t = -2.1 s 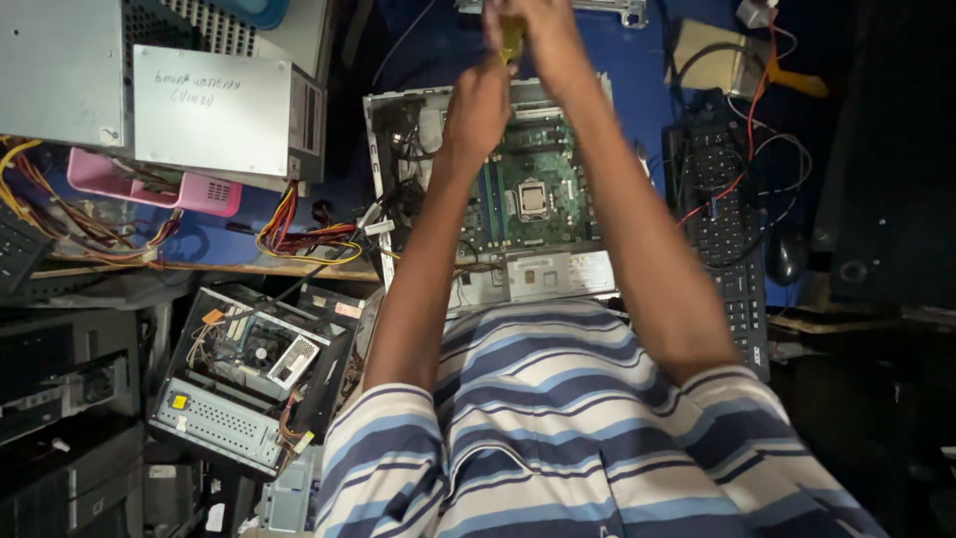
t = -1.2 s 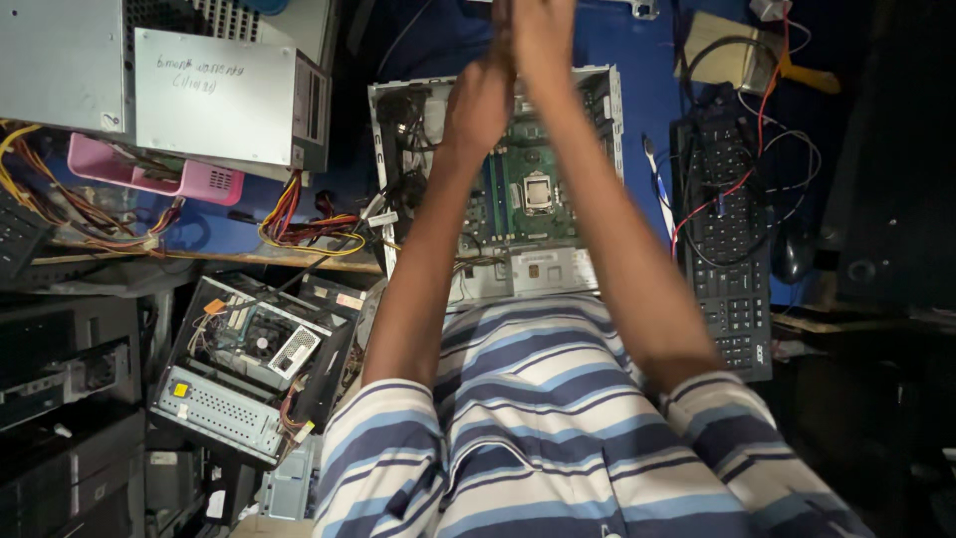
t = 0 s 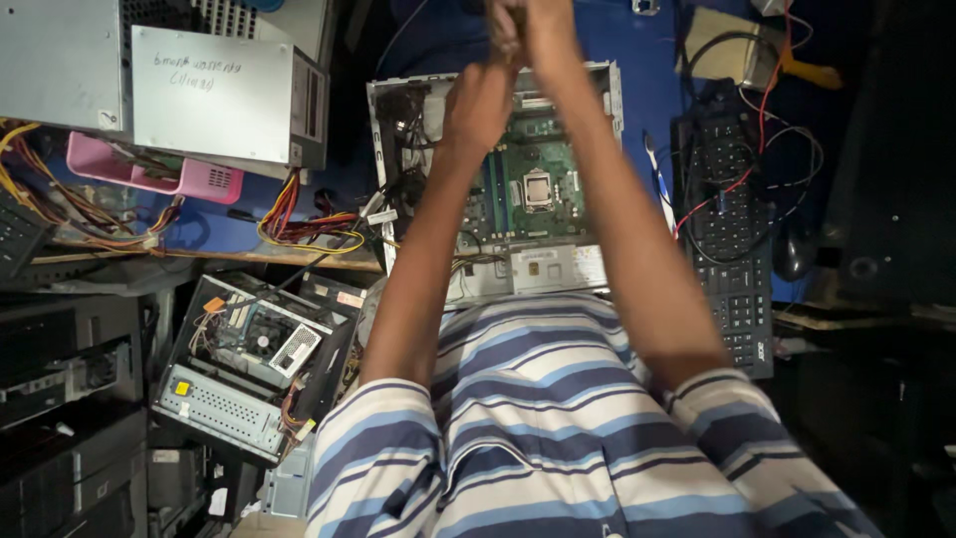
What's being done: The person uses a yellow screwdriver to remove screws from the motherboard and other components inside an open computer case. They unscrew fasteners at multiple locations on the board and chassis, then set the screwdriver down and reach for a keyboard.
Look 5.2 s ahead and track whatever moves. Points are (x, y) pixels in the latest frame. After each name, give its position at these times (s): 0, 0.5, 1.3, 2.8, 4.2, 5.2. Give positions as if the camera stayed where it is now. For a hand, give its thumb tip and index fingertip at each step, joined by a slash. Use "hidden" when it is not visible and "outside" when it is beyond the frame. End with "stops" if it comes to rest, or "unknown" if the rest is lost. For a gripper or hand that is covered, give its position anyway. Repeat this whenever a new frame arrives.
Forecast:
yellow screwdriver: (511, 54) (510, 54) (508, 56) (526, 36) (510, 65) (517, 30)
right hand: outside/(511, 28) outside/(513, 21) outside/(513, 35) (529, 13)/(517, 17) (488, 3)/(511, 41) outside/(505, 17)

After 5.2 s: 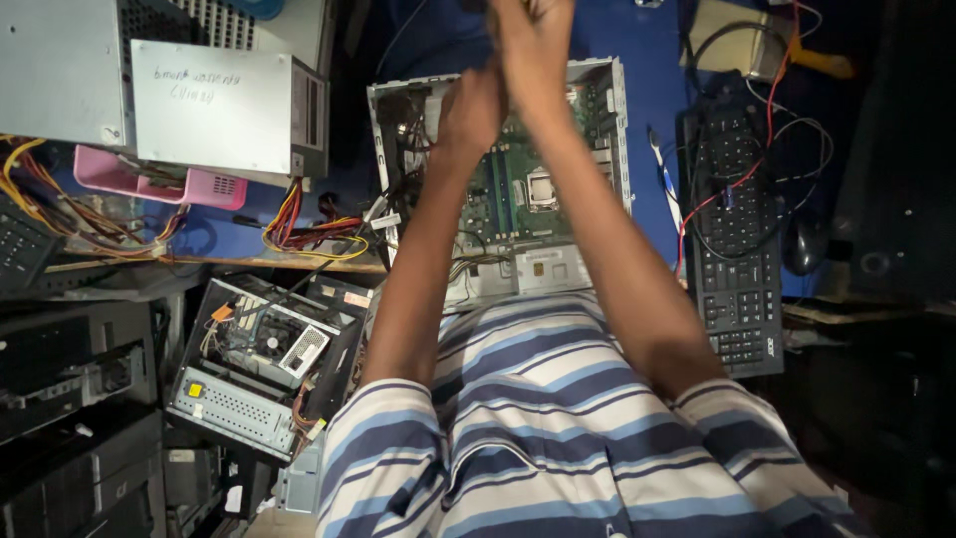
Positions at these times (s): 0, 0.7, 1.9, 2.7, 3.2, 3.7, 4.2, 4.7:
yellow screwdriver: (520, 30) (509, 60) (515, 33) (525, 42) (510, 51) (510, 55) (524, 46) (519, 44)
left hand: (504, 82)/(499, 61) (511, 79)/(500, 78) (506, 84)/(508, 62) (513, 72)/(516, 55) (506, 80)/(508, 68) (509, 82)/(504, 68) (507, 80)/(504, 69) (509, 81)/(505, 82)
right hand: outside/(507, 17) (489, 3)/(510, 31) (493, 5)/outside outside/(531, 5) (516, 2)/(510, 10) (519, 4)/(508, 11) (515, 2)/(511, 7) (499, 14)/(505, 16)

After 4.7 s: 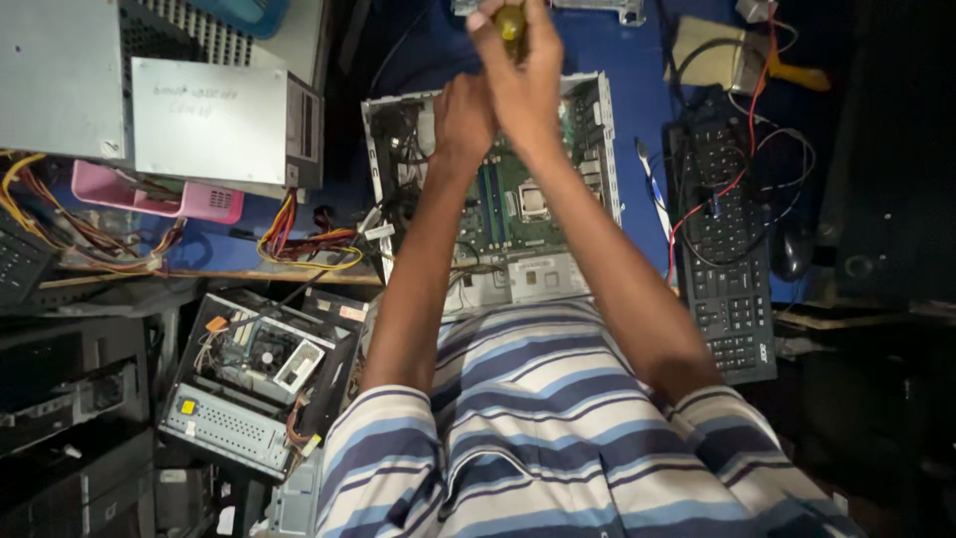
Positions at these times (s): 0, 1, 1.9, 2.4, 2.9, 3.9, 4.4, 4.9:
yellow screwdriver: (505, 54) (504, 62) (503, 67) (503, 78) (496, 68) (528, 51) (514, 48) (507, 58)
left hand: (496, 90)/(493, 91) (495, 89)/(495, 66) (489, 92)/(496, 66) (492, 99)/(496, 67) (490, 93)/(494, 72) (508, 79)/(500, 54) (506, 78)/(503, 63) (503, 82)/(502, 50)
right hand: (483, 25)/(490, 27) (502, 28)/(495, 32) (497, 29)/(498, 47) (485, 17)/(498, 53) outside/(481, 41) (514, 15)/(523, 27) (494, 39)/(511, 25) (531, 17)/(540, 14)

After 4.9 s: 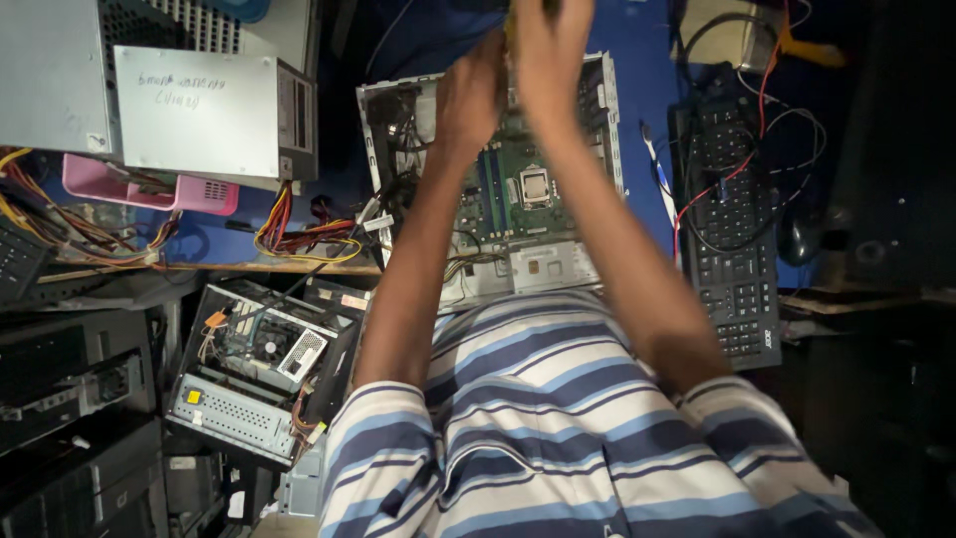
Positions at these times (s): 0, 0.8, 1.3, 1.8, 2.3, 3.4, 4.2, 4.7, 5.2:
yellow screwdriver: (506, 42) (499, 52) (414, 223) (428, 274) (429, 278) (428, 285) (437, 283) (488, 283) (609, 278)
left hand: (503, 68)/(501, 34) (497, 70)/(493, 54) (445, 207)/(446, 196) (436, 262)/(436, 246) (430, 268)/(434, 248) (433, 268)/(436, 252) (443, 268)/(447, 248) (509, 262)/(509, 244) (559, 266)/(554, 255)
right hand: outside outside (501, 107)/(502, 93) (494, 105)/(494, 98) (500, 100)/(501, 102) (666, 177)/(668, 174) (651, 199)/(654, 194) (706, 203)/(691, 193) (728, 316)/(653, 304)

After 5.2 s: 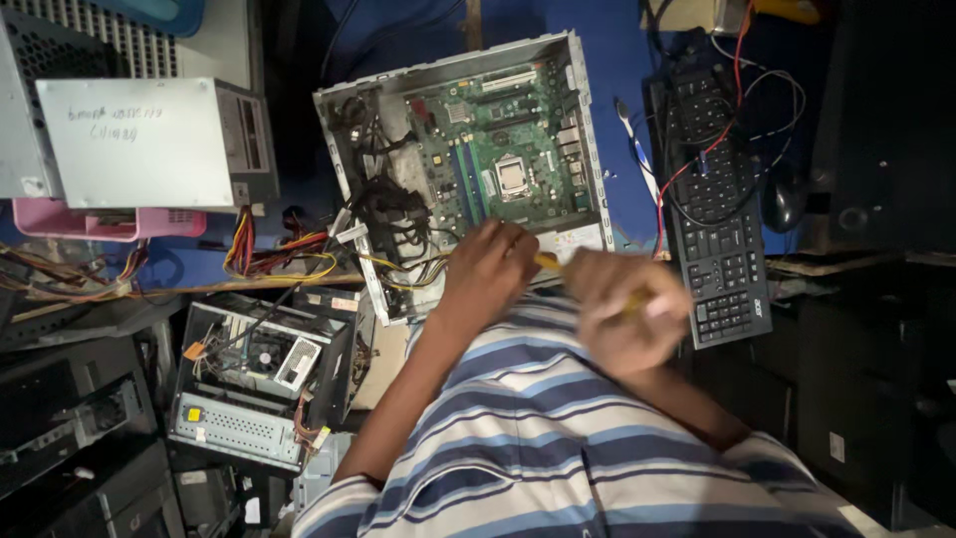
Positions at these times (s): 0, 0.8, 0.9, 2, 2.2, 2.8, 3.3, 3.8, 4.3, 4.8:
yellow screwdriver: (575, 275) (632, 36) (630, 36) (603, 32) (608, 47) (495, 145) (487, 160) (482, 164) (490, 165) (499, 172)
left hand: (531, 263)/(524, 252) (464, 259)/(454, 260) (463, 260)/(454, 262) (460, 259)/(453, 258) (463, 255)/(452, 249) (471, 227)/(462, 246) (460, 238)/(455, 252) (457, 238)/(455, 248) (460, 240)/(453, 253) (461, 242)/(454, 257)
right hand: (686, 311)/(614, 302) outside outside outside/(625, 8) outside/(640, 11) (572, 47)/(608, 24) (592, 61)/(595, 65) (590, 70)/(597, 73) (591, 79)/(592, 81) (591, 70)/(599, 83)

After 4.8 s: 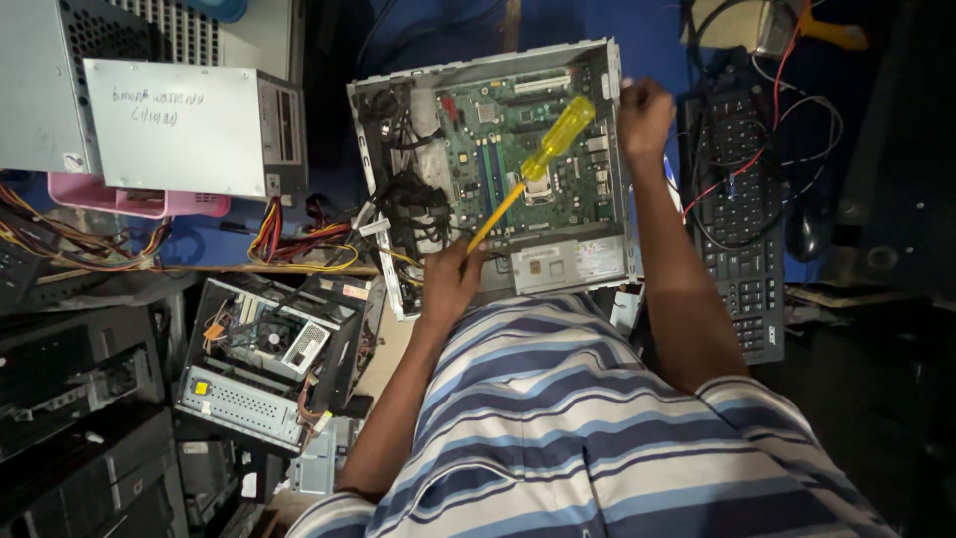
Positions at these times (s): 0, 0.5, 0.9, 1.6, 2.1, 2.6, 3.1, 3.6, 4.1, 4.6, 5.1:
yellow screwdriver: (524, 179) (524, 181) (542, 182) (523, 195) (523, 198) (535, 205) (509, 194) (719, 119) (657, 29) (636, 34) (628, 37)
right hand: (622, 84)/(629, 97) (597, 85)/(621, 93) (623, 97)/(647, 82) (610, 91)/(637, 74) (614, 87)/(640, 75) (627, 85)/(639, 85) (561, 172)/(571, 146) outside/(830, 93) outside outside outside/(652, 8)

